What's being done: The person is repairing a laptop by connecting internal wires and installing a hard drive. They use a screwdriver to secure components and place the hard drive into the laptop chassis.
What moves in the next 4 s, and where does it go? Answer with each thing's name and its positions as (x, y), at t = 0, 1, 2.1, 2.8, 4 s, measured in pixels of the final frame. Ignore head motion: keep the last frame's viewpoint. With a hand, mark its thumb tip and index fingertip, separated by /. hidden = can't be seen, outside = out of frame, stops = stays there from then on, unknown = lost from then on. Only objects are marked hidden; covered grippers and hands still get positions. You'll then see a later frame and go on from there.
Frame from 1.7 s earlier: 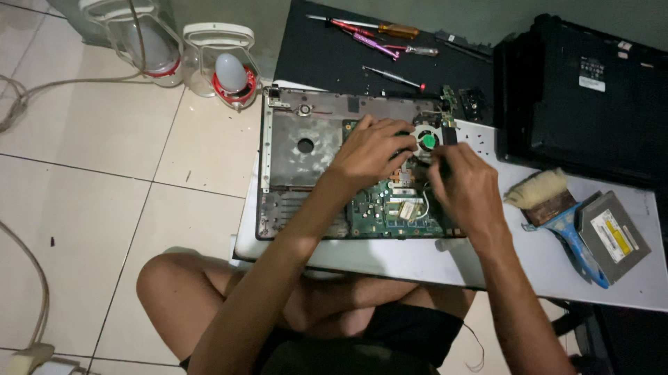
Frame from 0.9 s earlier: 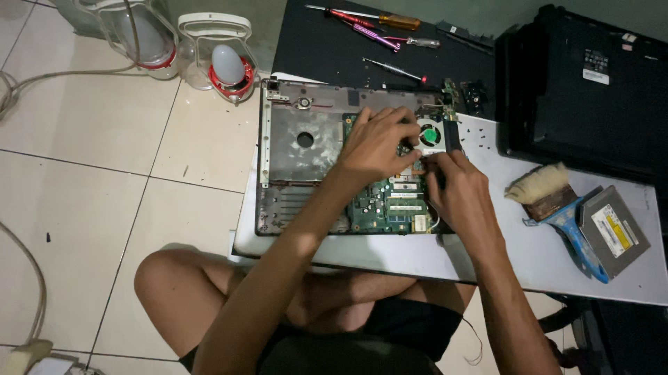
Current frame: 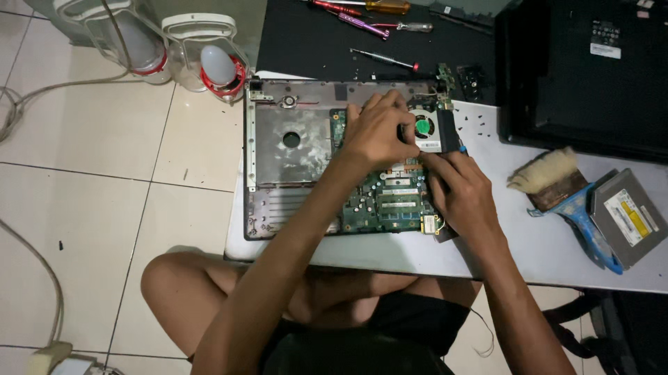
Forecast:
small wireless card with antenna wires: (429, 224) (430, 219) (439, 211) (438, 196) (428, 213)
left hand: (421, 147)/(403, 142) (409, 146)/(403, 143) (410, 146)/(425, 129) (410, 148)/(414, 139) (407, 145)/(422, 140)
right hand: (433, 171)/(419, 160) (433, 179)/(415, 162) (426, 155)/(433, 155) (433, 140)/(443, 144) (426, 155)/(429, 160)

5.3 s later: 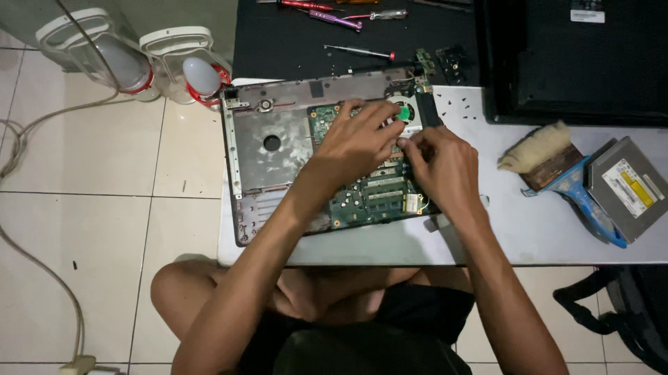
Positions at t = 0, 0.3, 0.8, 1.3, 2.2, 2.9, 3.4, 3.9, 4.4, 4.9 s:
left hand: (392, 140)/(403, 126) (394, 139)/(400, 124) (392, 137)/(403, 118) (385, 129)/(387, 127) (384, 125)/(386, 124) (390, 127)/(392, 102) (391, 134)/(394, 118) (388, 127)/(399, 112) (385, 122)/(396, 116) (382, 124)/(392, 110)
right hand: (404, 146)/(411, 149) (412, 143)/(416, 148) (407, 140)/(410, 141) (409, 136)/(416, 140) (394, 139)/(394, 134) (403, 141)/(418, 134) (431, 142)/(435, 138) (431, 148)/(439, 150) (397, 141)/(397, 130) (393, 141)/(403, 129)

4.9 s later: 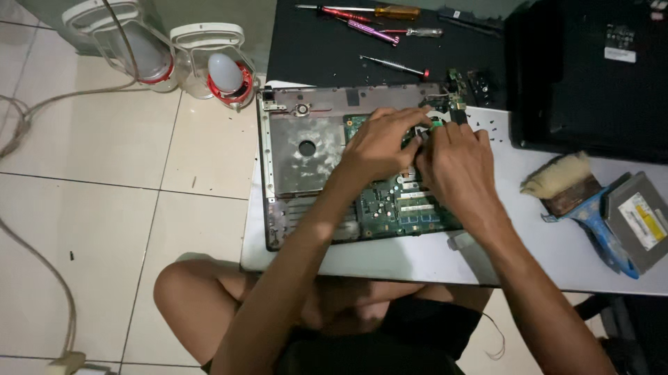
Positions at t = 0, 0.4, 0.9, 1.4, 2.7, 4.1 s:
small wireless card with antenna wires: hidden hidden hidden hidden (493, 214) (476, 209)
left hand: (420, 138)/(430, 126) (428, 146)/(432, 130) (423, 149)/(432, 134) (426, 153)/(432, 139) (430, 155)/(428, 148) (468, 182)/(451, 149)
right hand: (425, 156)/(437, 145) (444, 165)/(458, 149) (451, 163)/(452, 162) (455, 169)/(454, 166) (486, 224)/(487, 196) (478, 217)/(481, 196)

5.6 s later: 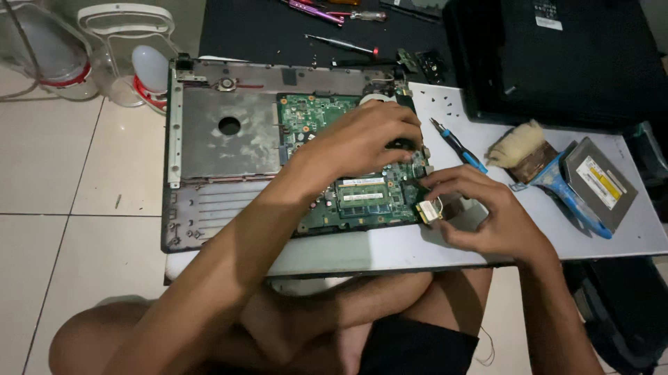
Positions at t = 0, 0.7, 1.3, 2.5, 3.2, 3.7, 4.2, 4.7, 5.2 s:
open laptop chassis with motherboard: (294, 153) (295, 150) (295, 150) (295, 150) (295, 150) (295, 150) (295, 150) (301, 150) (309, 154)
small wireless card with antenna wires: (427, 210) (430, 195) (421, 191) stops
left hand: (410, 165)/(417, 149) (404, 151)/(410, 148) (401, 154)/(410, 151) (401, 155)/(409, 152) (400, 154)/(409, 153) (399, 185)/(406, 154) (401, 189)/(407, 153) (408, 205)/(418, 193) (410, 203)/(425, 192)
right hand: (437, 223)/(425, 202) (431, 209)/(429, 186) (430, 214)/(423, 184) (429, 210)/(416, 185) (428, 207)/(415, 179) (429, 207)/(413, 180) (425, 208)/(412, 178) (463, 184)/(461, 158) (464, 104)/(453, 104)

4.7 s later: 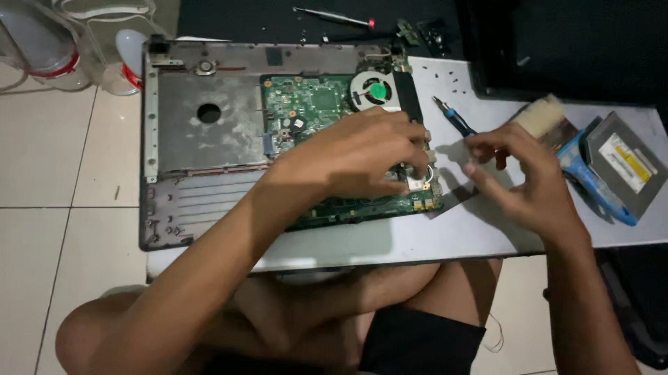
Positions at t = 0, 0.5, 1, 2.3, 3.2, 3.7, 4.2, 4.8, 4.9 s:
tiny black screw: hidden hidden hidden (437, 87) (419, 169) stops
left hand: (404, 194)/(416, 180) (405, 193)/(423, 180) (405, 193)/(421, 179) (398, 188)/(394, 193) (403, 222)/(408, 203) stops
right hand: (466, 169)/(464, 141) (469, 79)/(457, 80) (479, 90)/(477, 75) (450, 93)/(439, 91) (423, 177)/(416, 176) (421, 176)/(420, 178) (421, 174)/(424, 178) (420, 174)/(427, 180) (427, 177)/(436, 180)

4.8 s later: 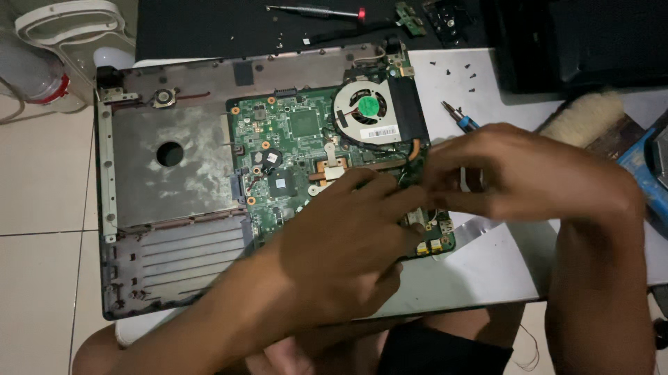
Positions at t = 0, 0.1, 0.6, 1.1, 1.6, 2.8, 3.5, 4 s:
blue and black screwdriver: (466, 122) (466, 122) (466, 122) (466, 122) (466, 122) (524, 163) (510, 167) (517, 175)
left hand: (398, 271)/(408, 249) (400, 267)/(410, 245) (399, 270)/(405, 250) (395, 265)/(415, 247) (396, 271)/(415, 246) (389, 261)/(415, 247) (388, 264)/(415, 246) (393, 269)/(415, 245)
right hand: (425, 207)/(435, 211) (435, 208)/(446, 212) (429, 206)/(437, 210) (429, 198)/(446, 197) (467, 149)/(499, 135) (485, 175)/(492, 173) (480, 182)/(482, 170) (483, 187)/(484, 185)

